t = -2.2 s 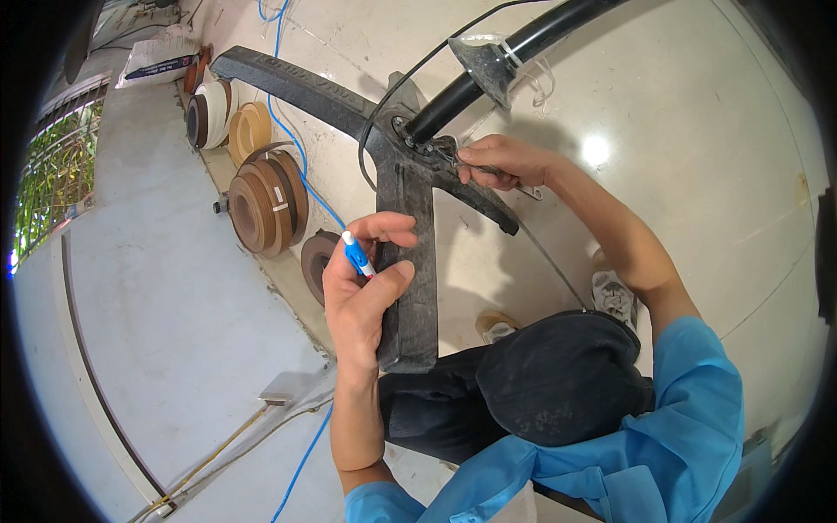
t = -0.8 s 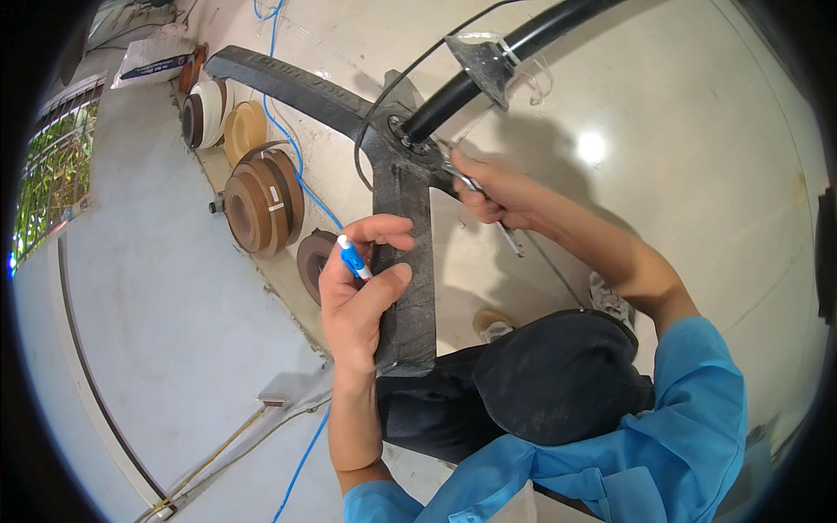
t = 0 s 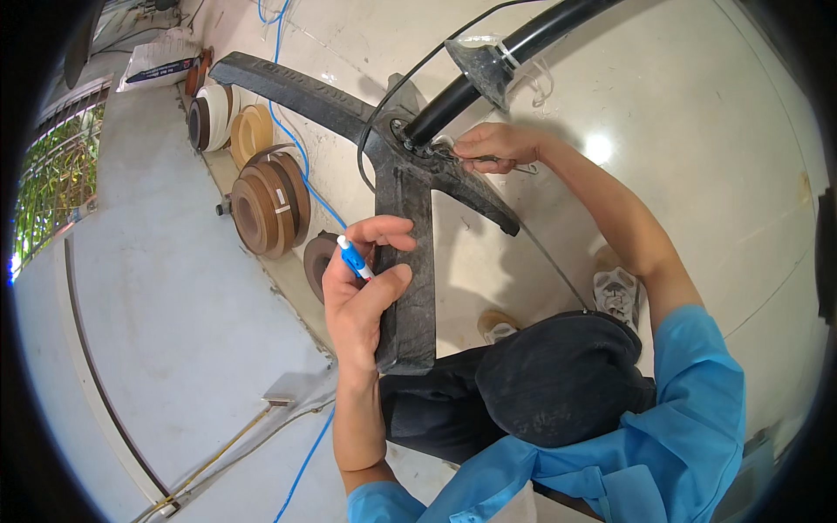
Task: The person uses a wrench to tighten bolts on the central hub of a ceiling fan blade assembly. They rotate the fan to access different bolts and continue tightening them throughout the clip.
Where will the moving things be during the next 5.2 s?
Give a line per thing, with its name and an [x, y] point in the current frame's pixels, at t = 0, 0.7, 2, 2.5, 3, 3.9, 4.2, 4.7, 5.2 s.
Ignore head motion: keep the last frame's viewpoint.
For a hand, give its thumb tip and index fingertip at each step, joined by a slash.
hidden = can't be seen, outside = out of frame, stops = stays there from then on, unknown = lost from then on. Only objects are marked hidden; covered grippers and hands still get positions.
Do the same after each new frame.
black pedestal fan with cross-shaped base: [403, 146] [402, 143] [402, 144] [404, 143] [402, 145] [404, 143] [403, 145] [408, 140] [413, 130]
metal adjustable wrench: [479, 158] [480, 170] [475, 157] [475, 189] [488, 173] [472, 161] [476, 175] [479, 162] [473, 157]
blue and white pen: [354, 259] [354, 254] [356, 254] [352, 253] [354, 254] [350, 254] [351, 253] [344, 286] [339, 301]
left hand: [406, 273]/[402, 223] [405, 272]/[402, 222] [406, 272]/[403, 222] [406, 271]/[402, 222] [405, 272]/[402, 221] [404, 274]/[403, 224] [404, 271]/[400, 222] [384, 297]/[384, 247] [392, 286]/[373, 255]
right hand: [455, 151]/[472, 170] [452, 147]/[468, 173] [456, 147]/[471, 169] [449, 149]/[457, 184] [467, 150]/[476, 180] [451, 146]/[471, 171] [453, 151]/[465, 180] [460, 151]/[467, 171] [448, 149]/[460, 164]

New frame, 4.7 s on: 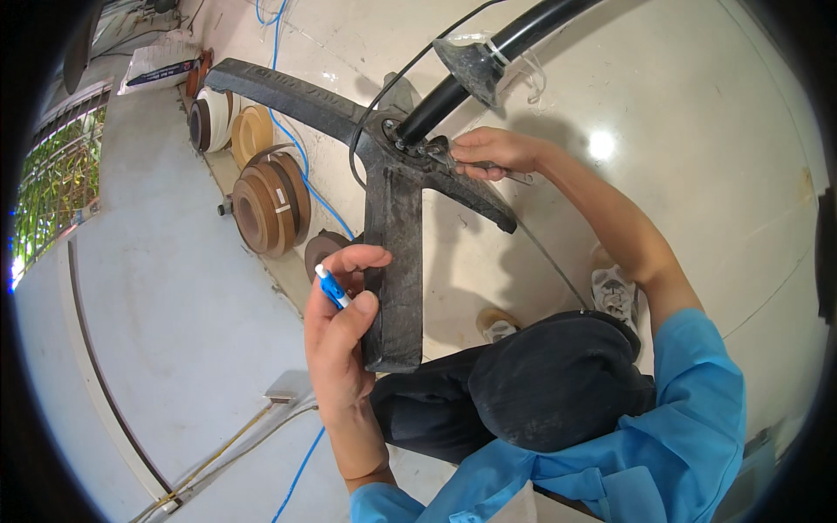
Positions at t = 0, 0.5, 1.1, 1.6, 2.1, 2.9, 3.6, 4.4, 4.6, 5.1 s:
metal adjustable wrench: [473, 162] [467, 157] [465, 178] [485, 177] [475, 168] [473, 164] [470, 194] [472, 168] [470, 163] [469, 158]
blue and white pen: [333, 289] [327, 303] [321, 311] [328, 301] [328, 303] [327, 303] [331, 305] [328, 306] [326, 309] [322, 311]
left hand: [372, 300]/[373, 250] [379, 289]/[361, 258] [373, 287]/[355, 262] [385, 280]/[367, 253] [382, 283]/[365, 256] [384, 285]/[366, 258] [384, 289]/[368, 263] [382, 289]/[367, 260] [379, 292]/[365, 263] [378, 293]/[361, 264]
right hand: [453, 152]/[462, 172] [442, 151]/[454, 165] [439, 154]/[448, 182] [465, 160]/[472, 183] [451, 154]/[456, 175] [446, 150]/[459, 170] [443, 156]/[448, 188] [450, 157]/[462, 176] [448, 154]/[460, 171] [445, 150]/[462, 168]

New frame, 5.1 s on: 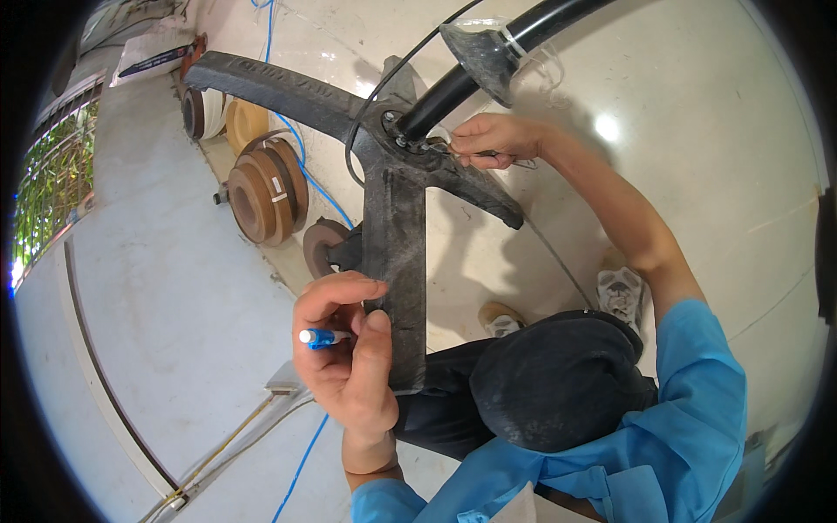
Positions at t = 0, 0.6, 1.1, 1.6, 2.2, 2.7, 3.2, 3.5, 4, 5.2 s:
black pedestal fan with cross-shaped base: [395, 139] [395, 141] [396, 144] [427, 138] [408, 137] [399, 154] [412, 165] [403, 141] [407, 156] [426, 201]
metal adjustable wrench: [476, 153] [477, 158] [471, 205] [477, 153] [460, 139] [446, 129] [457, 130] [464, 138] [461, 130] [451, 119]
blue and white pen: [322, 339] [322, 335] [328, 332] [294, 339] [299, 361] [337, 400] [343, 401] [361, 386] [334, 392] [349, 410]
left hand: [381, 317]/[362, 287] [379, 315]/[360, 286] [381, 314]/[367, 284] [347, 321]/[319, 286] [347, 339]/[327, 330] [376, 359]/[356, 353] [382, 364]/[364, 365] [407, 342]/[386, 328] [388, 351]/[366, 347] [378, 378]/[365, 373]
right hand: [451, 145]/[468, 162] [451, 145]/[465, 165] [445, 152]/[446, 187] [450, 134]/[459, 157] [455, 136]/[454, 138] [465, 119]/[455, 129] [456, 122]/[477, 137] [464, 133]/[465, 147] [466, 135]/[475, 138] [451, 131]/[450, 126]

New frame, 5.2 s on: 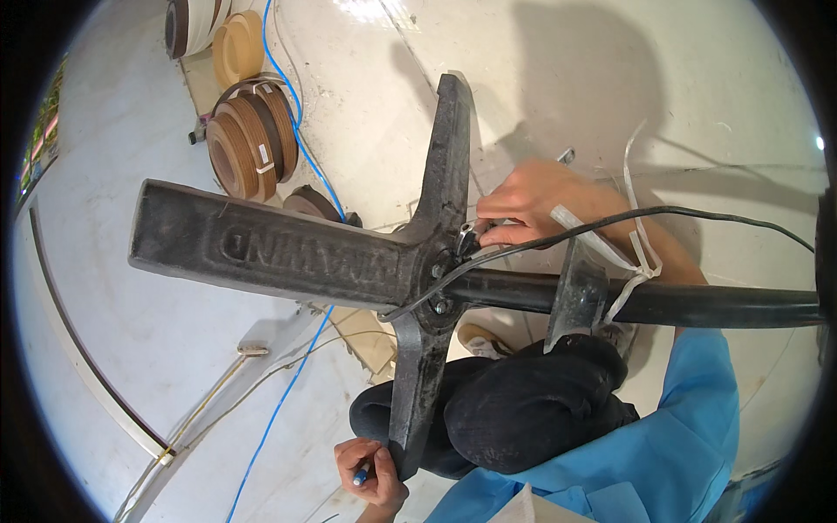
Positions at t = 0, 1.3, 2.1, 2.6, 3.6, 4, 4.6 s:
metal adjustable wrench: [497, 220] [486, 233] [482, 239] [481, 240] [470, 260] [482, 240] [482, 238]
right hand: [491, 239]/[492, 226] [497, 241]/[496, 231] [493, 246]/[493, 238] [493, 248]/[493, 238] [479, 280]/[484, 272] [488, 260]/[491, 249] [489, 255]/[496, 245]

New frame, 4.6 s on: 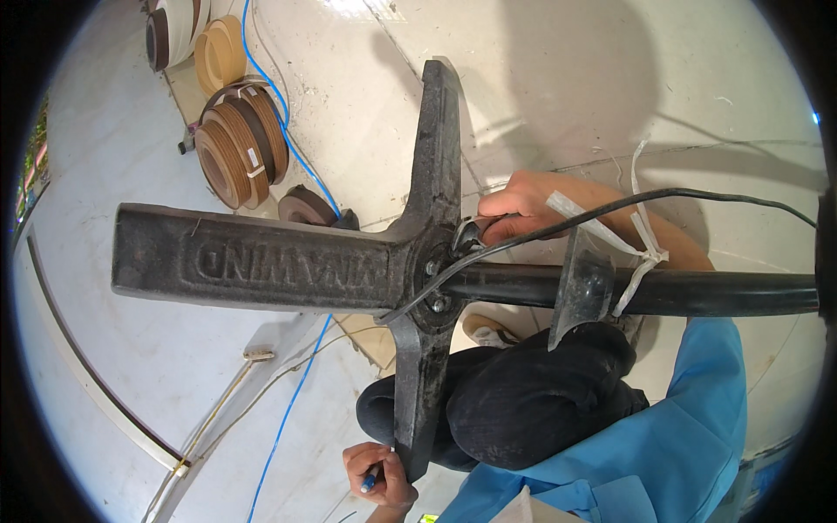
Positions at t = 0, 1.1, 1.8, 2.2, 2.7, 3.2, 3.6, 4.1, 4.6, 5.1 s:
metal adjustable wrench: [479, 228] [478, 231] [481, 244] [477, 231] [473, 228] [469, 247] [478, 233] [474, 224] [475, 239] [478, 233]
right hand: [486, 245]/[494, 234] [483, 250]/[486, 240] [486, 271]/[487, 265] [484, 253]/[488, 237] [482, 249]/[484, 237] [479, 279]/[481, 270] [485, 254]/[490, 242] [484, 237]/[486, 221] [482, 263]/[493, 250] [482, 253]/[493, 238]

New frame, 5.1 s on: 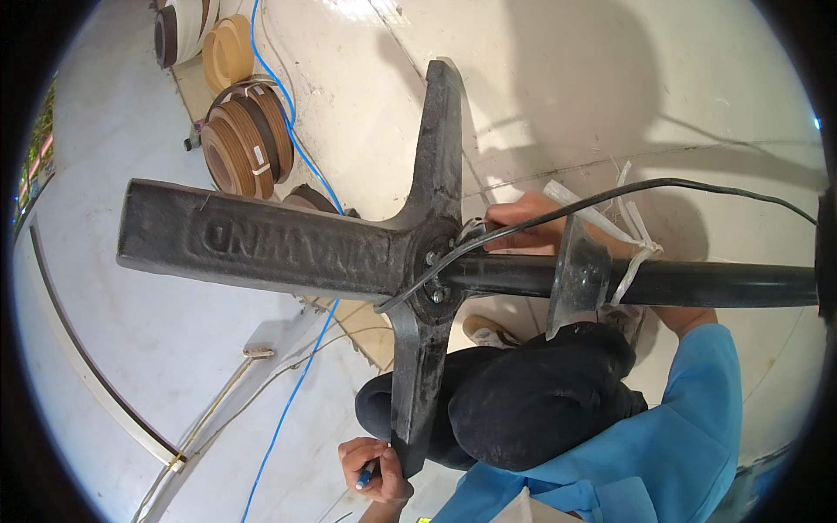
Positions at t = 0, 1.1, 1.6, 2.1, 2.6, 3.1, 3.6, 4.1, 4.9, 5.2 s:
blue and white pen: [365, 476] [364, 476] [357, 455] [353, 460] stops
left hand: [387, 449]/[377, 448] [387, 450]/[377, 448] [383, 460]/[370, 429] [384, 455]/[367, 436] [382, 452]/[368, 441] stops
right hand: [483, 250]/[493, 237] [485, 236]/[489, 225] [483, 241]/[488, 226] [484, 259]/[485, 252] [486, 258]/[493, 258] [480, 261]/[482, 262] [489, 256]/[488, 250] [486, 247]/[489, 236] [484, 237]/[486, 235] [482, 248]/[488, 250]

